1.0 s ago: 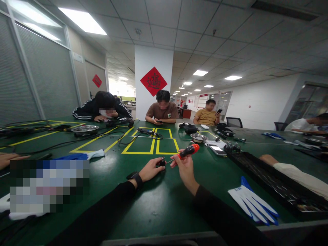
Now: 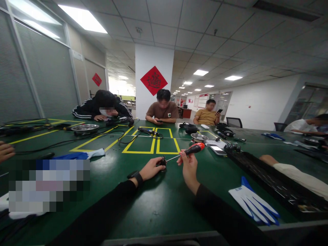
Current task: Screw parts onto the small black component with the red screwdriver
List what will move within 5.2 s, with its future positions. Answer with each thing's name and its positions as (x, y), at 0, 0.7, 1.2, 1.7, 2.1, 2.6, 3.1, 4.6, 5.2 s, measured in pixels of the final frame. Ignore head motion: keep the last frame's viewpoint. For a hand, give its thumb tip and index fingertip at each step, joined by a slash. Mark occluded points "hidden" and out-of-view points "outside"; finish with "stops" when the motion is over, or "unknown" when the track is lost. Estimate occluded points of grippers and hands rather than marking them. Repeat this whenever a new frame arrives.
small black component: (161, 163) (143, 151) (133, 145) (123, 146) hidden hidden hidden (167, 165) (167, 169)

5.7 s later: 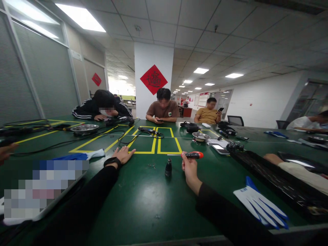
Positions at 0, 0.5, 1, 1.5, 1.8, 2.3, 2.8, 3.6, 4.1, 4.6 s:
red and black screwdriver: (190, 155) (185, 155) (182, 157) (180, 158) (182, 156) (176, 170) (176, 174) stops
left hand: (134, 151)/(129, 147) (134, 150)/(130, 143) (154, 159)/(150, 157) (154, 158)/(153, 161) (155, 159)/(154, 161) (157, 155)/(157, 155) (167, 163)/(166, 168) (168, 164)/(169, 167) (166, 160)/(167, 161) (171, 172)/(171, 164)
right hand: (184, 154)/(183, 154) (179, 155)/(179, 154) (178, 156)/(176, 158) (177, 157)/(175, 157) (179, 156)/(178, 154) (177, 167)/(171, 166) (175, 163)/(174, 162) (171, 165)/(169, 165) (176, 160)/(175, 160) (175, 165)/(174, 165)

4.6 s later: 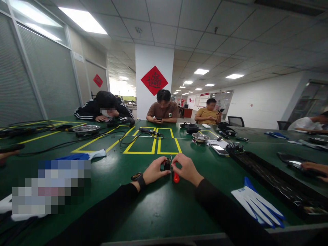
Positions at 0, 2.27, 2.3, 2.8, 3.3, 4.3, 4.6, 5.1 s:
red and black screwdriver: (175, 175) (175, 175) (175, 175) (175, 175) (175, 175) (196, 151) (190, 153) (190, 154)

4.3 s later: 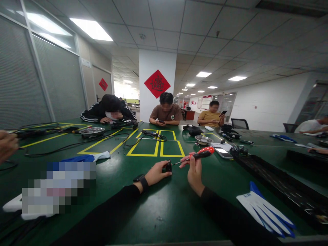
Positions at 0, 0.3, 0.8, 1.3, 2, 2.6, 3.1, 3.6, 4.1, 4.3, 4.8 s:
red and black screwdriver: (200, 154) (194, 156) (193, 157) (190, 152) (190, 152) (191, 153) (190, 153) (190, 152) (194, 155) (191, 150) (189, 150)
right hand: (193, 157)/(190, 155) (185, 161)/(183, 159) (183, 162)/(182, 159) (181, 159)/(183, 155) (181, 160)/(180, 154) (182, 161)/(181, 155) (181, 161)/(180, 155) (181, 161)/(180, 155) (182, 160)/(183, 153) (186, 158)/(183, 151) (183, 159)/(181, 152)

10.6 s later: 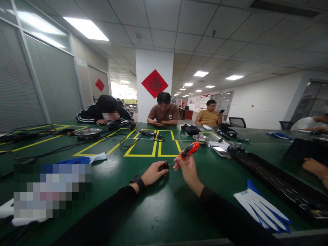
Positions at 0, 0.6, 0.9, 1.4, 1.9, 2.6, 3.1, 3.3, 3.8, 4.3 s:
red and black screwdriver: (188, 152) (186, 150) (187, 152) (191, 152) (195, 156) (187, 160) (184, 159) (182, 160) (187, 159) (189, 158)
left hand: (168, 170)/(170, 167) (169, 172)/(169, 168) (169, 170)/(170, 167) (168, 170)/(171, 166) (168, 175)/(167, 154) (154, 160)/(151, 156) (157, 167)/(154, 162) (157, 167)/(155, 163) (157, 162)/(158, 163) (156, 157)/(156, 161)
right hand: (180, 158)/(181, 152) (180, 160)/(181, 151) (178, 161)/(180, 156) (184, 156)/(182, 153) (188, 153)/(187, 153) (182, 157)/(182, 157) (182, 157)/(181, 158) (181, 158)/(180, 159) (185, 155)/(186, 157) (185, 156)/(188, 155)

